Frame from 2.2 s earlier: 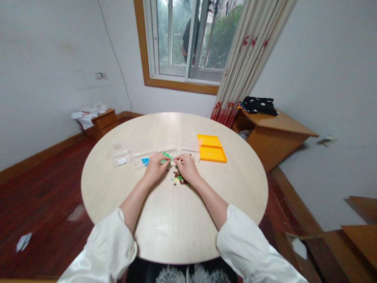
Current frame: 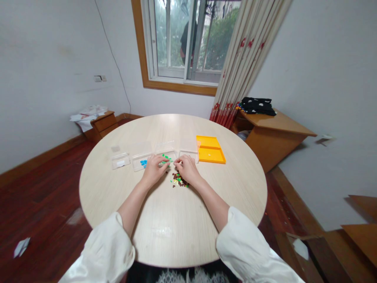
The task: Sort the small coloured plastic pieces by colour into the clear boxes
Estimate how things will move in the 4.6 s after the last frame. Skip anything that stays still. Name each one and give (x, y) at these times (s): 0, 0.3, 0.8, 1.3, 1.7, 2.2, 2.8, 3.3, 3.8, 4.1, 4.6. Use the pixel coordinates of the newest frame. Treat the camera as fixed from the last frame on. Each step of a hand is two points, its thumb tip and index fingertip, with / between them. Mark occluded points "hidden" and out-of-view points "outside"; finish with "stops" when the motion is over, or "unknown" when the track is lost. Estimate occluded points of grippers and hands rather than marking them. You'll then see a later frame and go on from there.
left hand: (169, 163)/(169, 163) (172, 165)/(173, 165) (165, 160)/(166, 161) (158, 160)/(161, 159) (157, 158)/(159, 158) (166, 160)/(166, 161) (172, 161)/(171, 162) (167, 159)/(166, 159) (159, 159)/(162, 158) (160, 160)/(163, 158) (158, 159)/(160, 160)
right hand: (175, 163)/(175, 165) (173, 163)/(172, 165) (173, 163)/(170, 164) (169, 169)/(167, 169) (174, 169)/(172, 172) (175, 169)/(172, 171) (172, 161)/(171, 162) (176, 162)/(171, 161) (167, 172)/(163, 172) (166, 173)/(162, 174) (174, 170)/(172, 173)

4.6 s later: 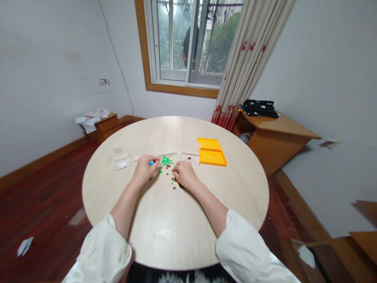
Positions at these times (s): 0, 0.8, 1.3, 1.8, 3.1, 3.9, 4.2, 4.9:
left hand: (159, 161)/(161, 162) (171, 165)/(171, 169) (169, 162)/(168, 162) (160, 161)/(163, 159) (157, 171)/(162, 172) (160, 173)/(163, 173) (161, 170)/(163, 169) (162, 166)/(161, 166)
right hand: (175, 172)/(173, 175) (171, 165)/(170, 166) (173, 164)/(169, 164) (168, 173)/(162, 173) (174, 170)/(173, 171) (176, 168)/(172, 170) (175, 165)/(170, 166) (174, 167)/(171, 166)

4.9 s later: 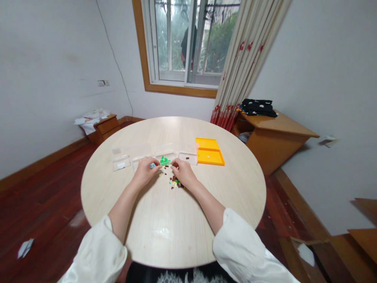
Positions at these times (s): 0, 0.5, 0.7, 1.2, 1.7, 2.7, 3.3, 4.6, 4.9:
small pale yellow plastic piece: hidden hidden hidden hidden hidden hidden hidden (171, 163) (204, 148)
left hand: (160, 166)/(160, 166) (159, 159)/(162, 157) (159, 159)/(161, 157) (164, 162)/(168, 161) (168, 165)/(170, 166) (160, 160)/(161, 162) (161, 158)/(161, 161) (171, 164)/(171, 165) (170, 164)/(170, 162)
right hand: (172, 167)/(170, 166) (169, 170)/(168, 171) (170, 170)/(167, 170) (173, 167)/(170, 165) (173, 165)/(173, 166) (161, 178)/(158, 179) (164, 175)/(162, 178) (169, 164)/(171, 165) (203, 148)/(203, 149)

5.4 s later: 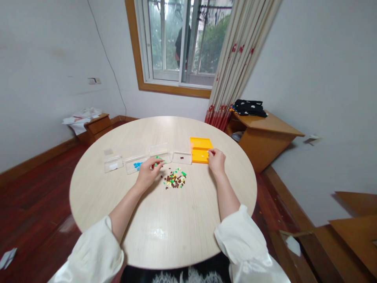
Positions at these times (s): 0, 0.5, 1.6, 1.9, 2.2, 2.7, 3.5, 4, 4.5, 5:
small pale yellow plastic piece: hidden hidden hidden (166, 164) (167, 166) (177, 157) (202, 155) hidden hidden hidden
left hand: (163, 163)/(164, 163) (158, 160)/(154, 169) (159, 163)/(160, 164) (168, 165)/(168, 168) (171, 168)/(171, 173) (155, 156)/(154, 162) (160, 168)/(163, 167) (159, 170)/(161, 171) stops
right hand: (209, 152)/(206, 152) (208, 153)/(206, 150) (181, 169)/(177, 171) (176, 164)/(173, 165) (168, 167)/(165, 169) (178, 158)/(176, 159) (204, 154)/(205, 150) (198, 150)/(197, 146) (165, 171)/(164, 170) (164, 171)/(163, 171)

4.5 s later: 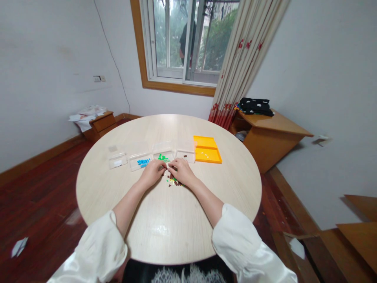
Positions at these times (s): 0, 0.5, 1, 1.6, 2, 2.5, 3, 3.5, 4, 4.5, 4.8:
small brown plastic piece: hidden (168, 165) (170, 163) (189, 152) hidden hidden hidden hidden hidden hidden hidden
small brown plastic piece: hidden hidden hidden hidden (164, 162) (170, 161) (191, 152) hidden hidden hidden hidden
small brown plastic piece: hidden hidden hidden hidden hidden hidden (164, 175) (166, 162) (173, 159) (190, 151) hidden
left hand: (165, 169)/(167, 169) (164, 169)/(164, 168) (165, 169)/(165, 171) (162, 163)/(165, 162) (167, 163)/(163, 162) (167, 163)/(165, 163) (165, 175)/(165, 176) (167, 164)/(166, 164) (166, 163)/(166, 167) (165, 175)/(167, 176) (166, 170)/(167, 172)
right hand: (168, 169)/(168, 168) (167, 168)/(166, 168) (171, 164)/(169, 164) (191, 154)/(187, 152) (183, 156)/(178, 153) (171, 162)/(169, 164) (191, 155)/(189, 151) (171, 162)/(168, 160) (174, 160)/(171, 160) (190, 154)/(188, 150) (178, 159)/(174, 157)

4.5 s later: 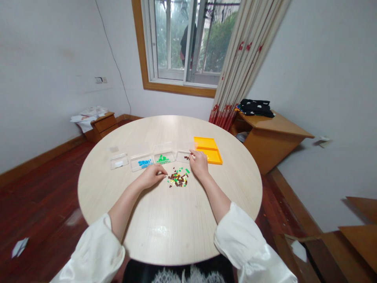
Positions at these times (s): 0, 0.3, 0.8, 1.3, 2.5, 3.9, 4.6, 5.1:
small pale yellow plastic piece: (167, 175) (168, 170) (168, 164) (206, 150) hidden hidden hidden hidden
left hand: (166, 175)/(168, 176) (167, 170)/(167, 173) (169, 163)/(168, 169) (168, 171)/(168, 172) (169, 165)/(168, 168) (167, 171)/(175, 168) (167, 169)/(169, 171) (171, 165)/(167, 165)
right hand: (190, 155)/(189, 151) (179, 159)/(175, 157) (169, 166)/(166, 168) (208, 150)/(207, 152) (171, 167)/(168, 164) (185, 156)/(182, 154) (176, 162)/(173, 161) (170, 168)/(168, 167)

